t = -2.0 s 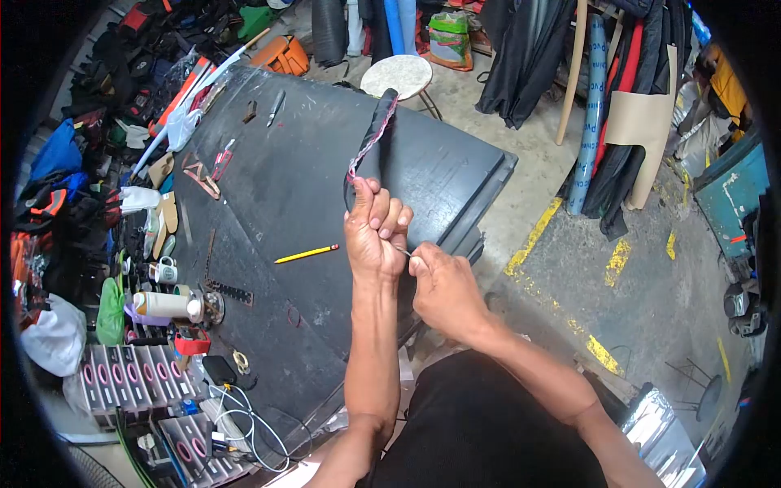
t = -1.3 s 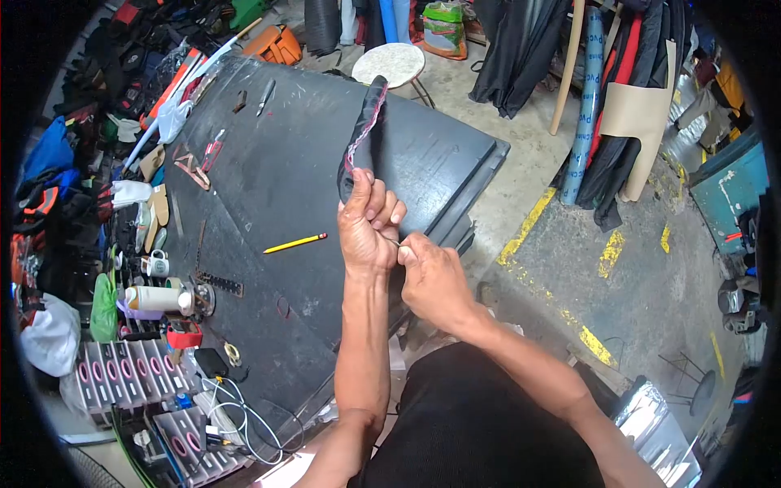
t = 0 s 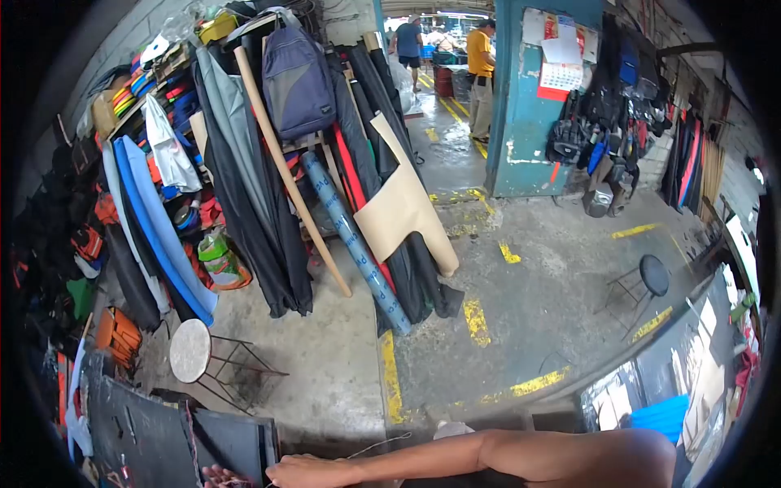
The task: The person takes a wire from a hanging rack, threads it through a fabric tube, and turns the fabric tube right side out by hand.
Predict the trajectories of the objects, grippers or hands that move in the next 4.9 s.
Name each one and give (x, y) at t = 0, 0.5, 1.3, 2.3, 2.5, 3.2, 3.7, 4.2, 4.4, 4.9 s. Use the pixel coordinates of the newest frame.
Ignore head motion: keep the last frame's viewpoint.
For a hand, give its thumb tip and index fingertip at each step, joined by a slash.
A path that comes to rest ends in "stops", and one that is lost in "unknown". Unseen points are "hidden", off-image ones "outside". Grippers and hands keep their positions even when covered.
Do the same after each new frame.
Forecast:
black fabric tube with red and white seam: (195, 449) (190, 423) (120, 415) hidden hidden (107, 413) (91, 376) (99, 381) (98, 391) (112, 423)
thin twisted metal wire: (372, 447) hidden hidden (86, 444) (97, 444) (95, 391) (98, 362) (98, 367) (99, 379) (114, 383)
left hand: outside/(205, 471) (208, 466)/(207, 460) (119, 414)/(124, 420) unknown
right hand: outside/(287, 484) (272, 444)/(271, 443) (134, 383)/(142, 385) (80, 430)/(84, 429) (90, 432)/(91, 431) (113, 377)/(113, 379) (97, 363)/(100, 367) (102, 365)/(104, 366) (102, 376)/(103, 376) (109, 378)/(111, 384)

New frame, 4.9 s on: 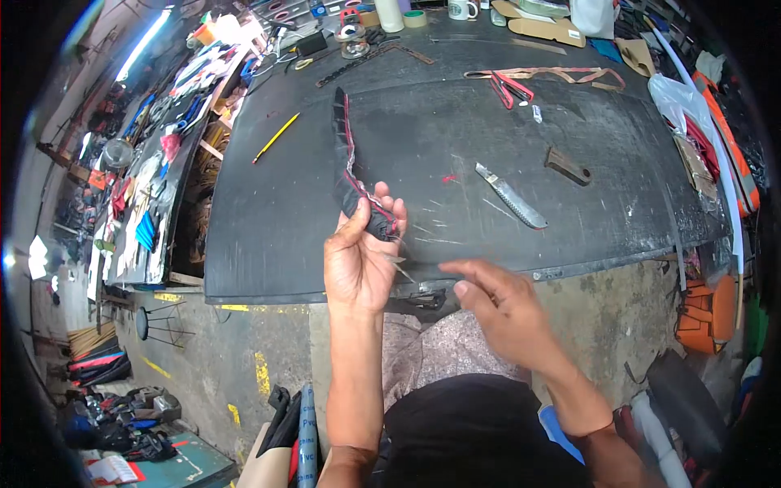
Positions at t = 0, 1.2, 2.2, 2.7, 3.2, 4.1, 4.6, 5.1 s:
black fabric tube with red and white seam: (349, 171) (379, 190) (382, 195) (398, 191) (410, 184) (419, 190) (404, 191) (397, 193)
thin twisted metal wire: (412, 278) (440, 292) (441, 295) (439, 288) (434, 280) (454, 257) (431, 254) (416, 257)
left hand: (356, 203)/(362, 189) (379, 225)/(386, 204) (392, 229)/(398, 214) (396, 230)/(421, 224) (405, 223)/(426, 222) (395, 229)/(433, 230) (387, 237)/(409, 238) (396, 273)/(395, 266)
right hand: (463, 281)/(450, 268) (472, 307)/(459, 296) (468, 308)/(456, 297) (461, 302)/(450, 293) (457, 294)/(446, 287) (433, 270)/(429, 258) (421, 261)/(420, 256) (411, 262)/(416, 259)

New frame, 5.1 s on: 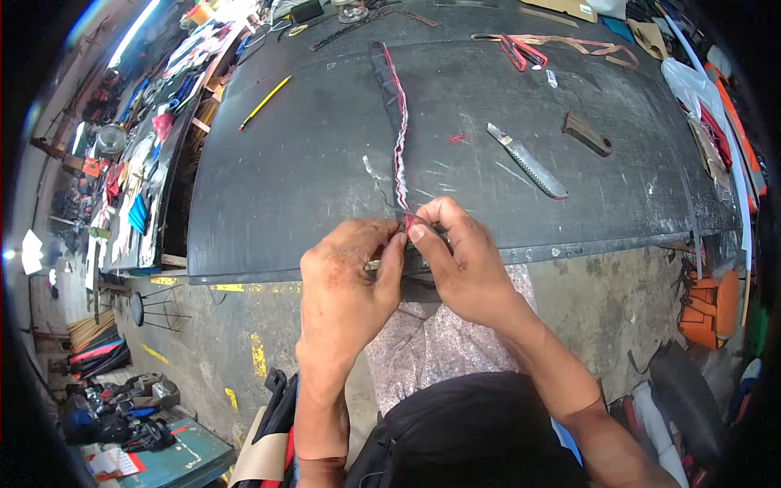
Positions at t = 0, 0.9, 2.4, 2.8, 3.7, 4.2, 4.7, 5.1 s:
black fabric tube with red and white seam: (398, 140) (403, 140) (398, 142) (381, 148) (416, 148) (388, 129) (379, 127) (402, 124)
thin twisted metal wire: (421, 222) (442, 236) (420, 231) (428, 234) (447, 234) (437, 253) (453, 243) (459, 241)
left hand: (396, 241)/(395, 231) (398, 234)/(400, 236) (393, 242)/(388, 240) (390, 236)/(394, 239) (387, 226)/(401, 237) (387, 174)/(401, 179) (409, 157)/(421, 150) (424, 159)/(438, 143)
right hand: (416, 228)/(421, 225) (428, 245)/(432, 238) (415, 235)/(416, 231) (417, 232)/(422, 221) (432, 233)/(430, 227) (496, 279)/(482, 253) (495, 269)/(476, 251) (497, 261)/(477, 244)

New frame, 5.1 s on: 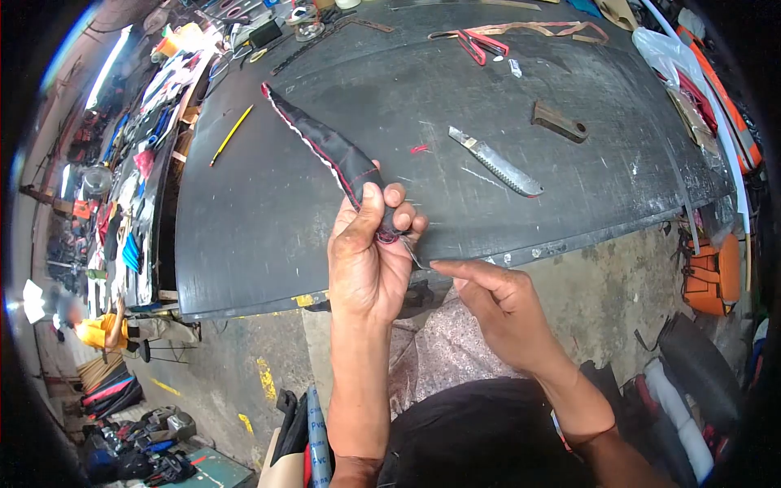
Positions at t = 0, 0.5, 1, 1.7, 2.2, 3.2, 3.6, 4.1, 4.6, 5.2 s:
black fabric tube with red and white seam: (339, 154) (339, 140) (337, 140) (337, 130) (339, 142) (348, 148) (347, 147) (337, 161) (338, 165) (357, 153)
thin twisted metal wire: (419, 264) (396, 249) (400, 255) (416, 229) (415, 237) (428, 228) (410, 248) (406, 274) (397, 275) (434, 308)
left hand: (366, 187)/(381, 166) (347, 184)/(371, 168) (328, 185)/(361, 174) (339, 194)/(362, 178) (337, 200)/(367, 196) (363, 209)/(381, 201) (349, 202)/(380, 200) (353, 194)/(379, 210) (368, 197)/(384, 224) (385, 186)/(417, 217)
right hand: (461, 281)/(438, 265) (428, 264)/(412, 247) (426, 255)/(431, 252) (428, 252)/(419, 264) (433, 261)/(418, 258) (456, 241)/(452, 224) (429, 263)/(422, 253) (421, 293)/(415, 298) (411, 289)/(403, 295) (421, 267)/(418, 280)

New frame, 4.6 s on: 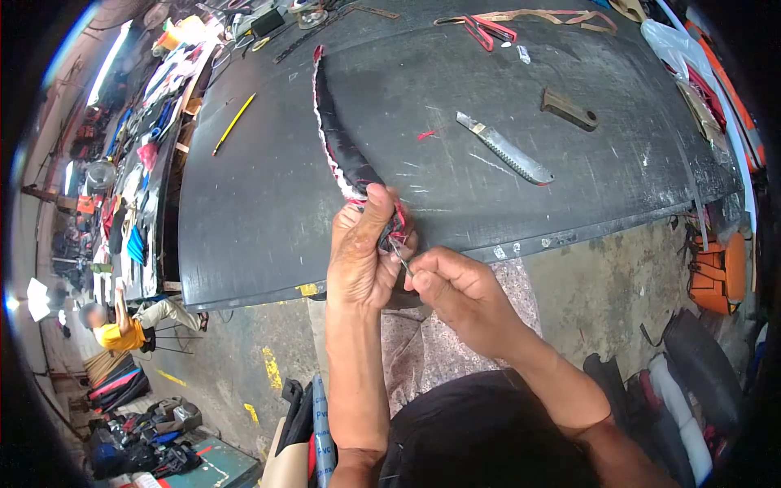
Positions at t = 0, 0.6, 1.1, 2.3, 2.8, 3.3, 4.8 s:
black fabric tube with red and white seam: (342, 149) (361, 136) (378, 148) (348, 151) (345, 146) (326, 152) (326, 152)
thin twisted metal wire: (404, 264) (442, 298) (467, 325) (395, 266) (394, 257) (385, 257) (401, 243)
left hand: (373, 181)/(390, 210) (391, 170)/(425, 203) (424, 206)/(459, 227) (381, 206)/(394, 212) (356, 195)/(387, 201) (336, 194)/(362, 215) (363, 189)/(392, 199)
right hand: (418, 278)/(410, 284) (429, 255)/(426, 269) (437, 250)/(435, 266) (395, 272)/(387, 277) (404, 263)/(398, 270) (398, 265)/(399, 268) (405, 252)/(406, 260)

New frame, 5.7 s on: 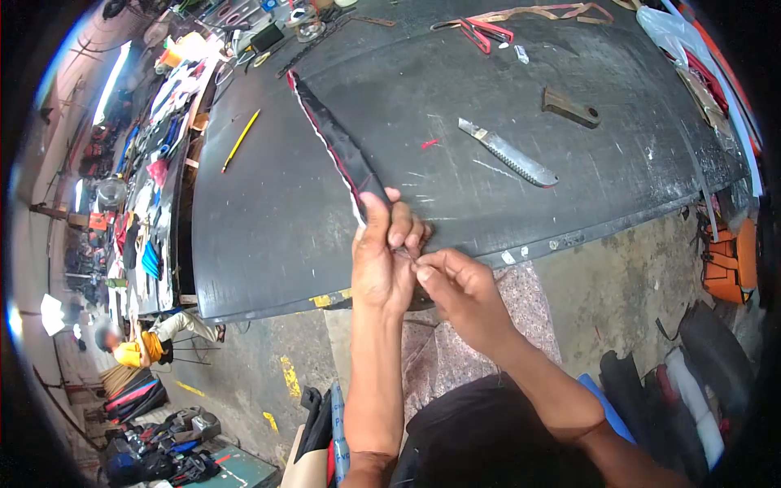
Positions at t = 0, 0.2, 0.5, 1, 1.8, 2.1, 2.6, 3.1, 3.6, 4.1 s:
black fabric tube with red and white seam: (344, 151) (351, 152) (358, 163) (357, 154) (347, 165) (366, 153) (350, 154) (353, 153) (344, 148) (342, 168)
thin twisted metal wire: (412, 261) (424, 274) (426, 281) (428, 264) (437, 267) (437, 273) (425, 265) (422, 262) (417, 268) (415, 284)
left hand: (372, 192)/(399, 194) (369, 196)/(397, 193) (391, 213)/(414, 210) (370, 206)/(403, 176) (377, 182)/(411, 184) (390, 177)/(416, 216) (404, 187)/(399, 230) (353, 178)/(391, 172) (358, 185)/(387, 191) (373, 208)/(392, 213)
right hand: (426, 268)/(420, 270) (434, 293)/(426, 301) (431, 292)/(429, 297) (444, 276)/(437, 286) (452, 280)/(449, 286) (443, 285)/(439, 287) (428, 276)/(423, 267) (436, 274)/(434, 279) (426, 278)/(429, 293) (423, 293)/(431, 310)

